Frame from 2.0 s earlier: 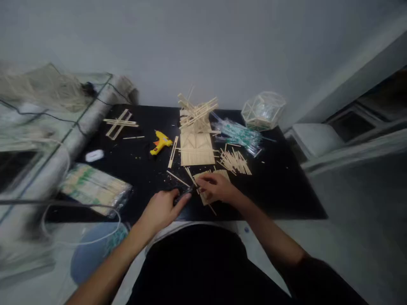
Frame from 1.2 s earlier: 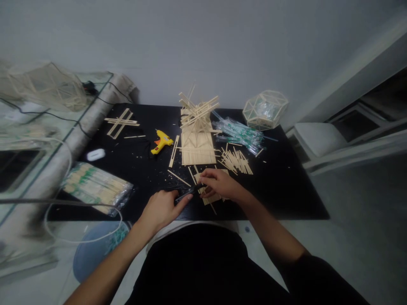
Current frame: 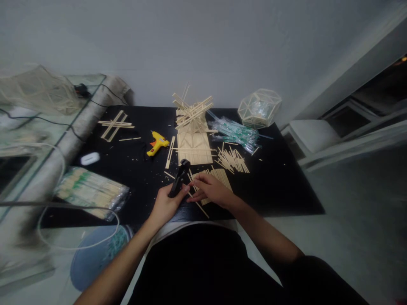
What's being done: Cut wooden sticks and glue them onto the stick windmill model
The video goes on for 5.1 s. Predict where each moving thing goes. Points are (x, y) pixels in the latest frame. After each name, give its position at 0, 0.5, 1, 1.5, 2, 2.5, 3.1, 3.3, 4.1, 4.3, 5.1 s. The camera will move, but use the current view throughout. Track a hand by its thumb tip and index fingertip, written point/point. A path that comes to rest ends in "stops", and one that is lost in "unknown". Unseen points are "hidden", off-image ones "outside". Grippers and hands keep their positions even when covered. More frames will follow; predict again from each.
black cutting pliers: (179, 179) (156, 171) (184, 181) (171, 172) (172, 172) (166, 172) (158, 173) stops
long wooden stick: (198, 204) (199, 206) (200, 204) (192, 196) (193, 195) (185, 187) (201, 154) (201, 151) (197, 150) (197, 150) hidden
long wooden stick: hidden hidden hidden hidden hidden hidden hidden hidden (208, 151) (215, 147) (210, 187)
left hand: (190, 187)/(188, 191) (168, 177)/(164, 173) (190, 188)/(189, 191) (182, 181)/(178, 187) (183, 181)/(178, 186) (179, 179)/(175, 183) (174, 177)/(171, 184) stops
right hand: (191, 181)/(193, 183) (193, 181)/(194, 183) (192, 181)/(194, 184) (234, 159)/(233, 162) (216, 168)/(217, 169) (191, 192)/(187, 190) (202, 166)/(200, 166) (218, 155)/(213, 153) (217, 153)/(215, 155) (220, 150)/(218, 151) (225, 155)/(227, 160)

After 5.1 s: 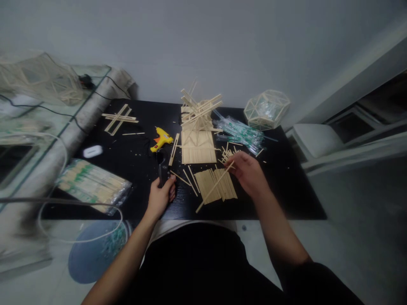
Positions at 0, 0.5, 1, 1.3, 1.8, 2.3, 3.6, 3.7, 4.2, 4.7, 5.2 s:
black cutting pliers: (162, 169) (168, 170) (189, 181) (190, 181) (190, 182) (190, 182) (190, 181) (191, 181) (190, 183) (191, 181) (189, 184)
long wooden stick: (215, 186) (224, 199) (215, 184) (215, 184) (214, 183) (212, 184) (212, 184) (212, 185) (213, 186) (211, 187) (207, 190)
left hand: (177, 175)/(174, 181) (181, 177)/(176, 185) (186, 188)/(186, 183) (188, 190)/(187, 186) (186, 190)/(185, 187) (182, 192)/(179, 189) (185, 186)/(182, 191) (186, 187)/(183, 192) (187, 189)/(186, 193) (189, 186)/(185, 194) (188, 187)/(180, 200)
right hand: (233, 154)/(233, 160) (208, 170)/(206, 174) (201, 177)/(201, 177) (202, 176)/(201, 178) (203, 175)/(203, 182) (200, 175)/(202, 185) (201, 177)/(200, 184) (201, 177)/(201, 186) (200, 179)/(203, 189) (200, 179)/(202, 187) (198, 181)/(202, 192)

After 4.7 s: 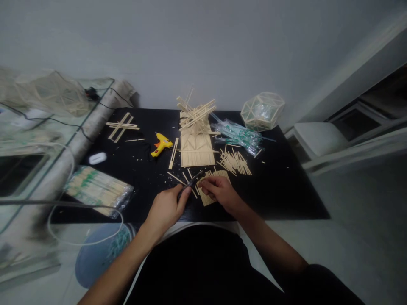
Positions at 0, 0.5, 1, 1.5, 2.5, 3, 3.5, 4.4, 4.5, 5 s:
black cutting pliers: (190, 184) (188, 187) (179, 184) (170, 187) (190, 188) (182, 182) (150, 181) (108, 170) (105, 169) (146, 158)
long wooden stick: (209, 189) (206, 191) (205, 194) (205, 192) (207, 194) (205, 192) (185, 192) (157, 184) (156, 184) (170, 182)
short wooden stick: (190, 185) (190, 185) (190, 185) (190, 185) (190, 185) (190, 185) (190, 185) (185, 184) (185, 185) (181, 177)
left hand: (188, 188)/(185, 197) (187, 189)/(180, 203) (181, 185)/(176, 203) (170, 178)/(179, 199) (187, 195)/(179, 200) (178, 186)/(181, 202) (168, 191)/(168, 190) (142, 177)/(134, 181) (140, 176)/(132, 180) (166, 172)/(158, 176)
right hand: (198, 181)/(200, 189) (197, 183)/(201, 194) (197, 183)/(196, 191) (199, 184)/(194, 179) (200, 184)/(201, 197) (198, 186)/(192, 182) (207, 173)/(211, 177) (196, 193)/(191, 189) (197, 193)/(191, 189) (186, 185)/(185, 188)

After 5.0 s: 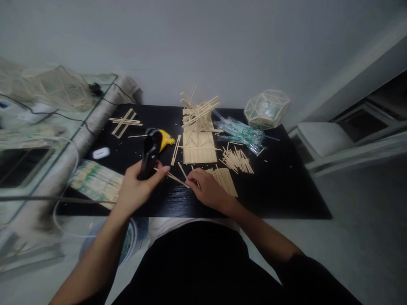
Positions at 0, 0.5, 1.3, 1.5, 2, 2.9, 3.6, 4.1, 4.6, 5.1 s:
black cutting pliers: (149, 153) (173, 152) (177, 164) (176, 164) (174, 165) (175, 165) (178, 167) (178, 168) (174, 165) (164, 168)
long wooden stick: (172, 178) (186, 171) (191, 176) stops
short wooden stick: (183, 174) (187, 171) (190, 173) stops
left hand: (169, 167)/(160, 172) (184, 161)/(180, 162) (190, 173)/(186, 170) (189, 174)/(185, 169) (190, 175)/(185, 175) (190, 174)/(186, 175) (192, 176)/(189, 175) (191, 177)/(186, 177) (191, 175)/(186, 175) (167, 177)/(164, 174)

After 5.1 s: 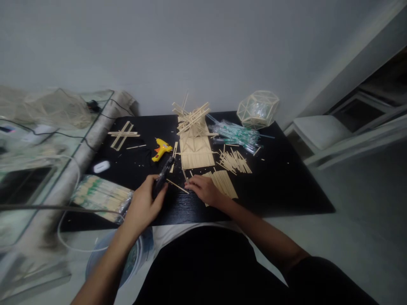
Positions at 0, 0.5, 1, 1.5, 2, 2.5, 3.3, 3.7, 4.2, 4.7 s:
black cutting pliers: (163, 176) (177, 183) (178, 182) (160, 183) (164, 192) (175, 193) (185, 190) (182, 193) (186, 196) (179, 187)
long wooden stick: (189, 182) (189, 183) (188, 182) (191, 188) (193, 186) (195, 194) (202, 194) (204, 195) (205, 202) (199, 182)
left hand: (166, 185)/(163, 182) (166, 194)/(167, 179) (158, 193)/(164, 187) (152, 191)/(157, 183) (166, 197)/(160, 201) (181, 192)/(176, 204) (187, 194)/(185, 197) (188, 192)/(186, 198) (192, 196)/(182, 205) (185, 190)/(180, 198)
right hand: (185, 185)/(186, 188) (186, 186)/(185, 187) (185, 186)/(184, 187) (185, 185)/(183, 185) (186, 183)/(187, 182) (187, 188)/(187, 194) (193, 188)/(195, 196) (192, 188)/(193, 193) (188, 186)/(192, 188) (194, 172)/(196, 177)

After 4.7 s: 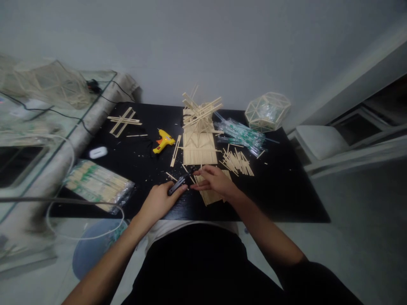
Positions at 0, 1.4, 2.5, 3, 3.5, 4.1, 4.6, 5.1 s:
black cutting pliers: (180, 182) (177, 158) (142, 166) (160, 168) (163, 170) (184, 159) (196, 156) (195, 156)
long wooden stick: (201, 180) (227, 156) hidden hidden hidden hidden hidden hidden
long wooden stick: hidden (204, 150) (196, 149) (197, 146) (230, 140) (216, 147) stops
left hand: (186, 185)/(180, 193) (181, 166)/(176, 174) (161, 169)/(157, 173) (170, 173)/(166, 178) (172, 174)/(167, 179) (186, 168)/(182, 165) (195, 166)/(191, 165) (194, 167)/(187, 169)
right hand: (197, 169)/(198, 174) (224, 159)/(223, 159) (215, 153)/(210, 153) (215, 147)/(211, 147) (234, 119)/(231, 123) (211, 147)/(206, 146) (211, 147)/(212, 155) (208, 147)/(210, 156)

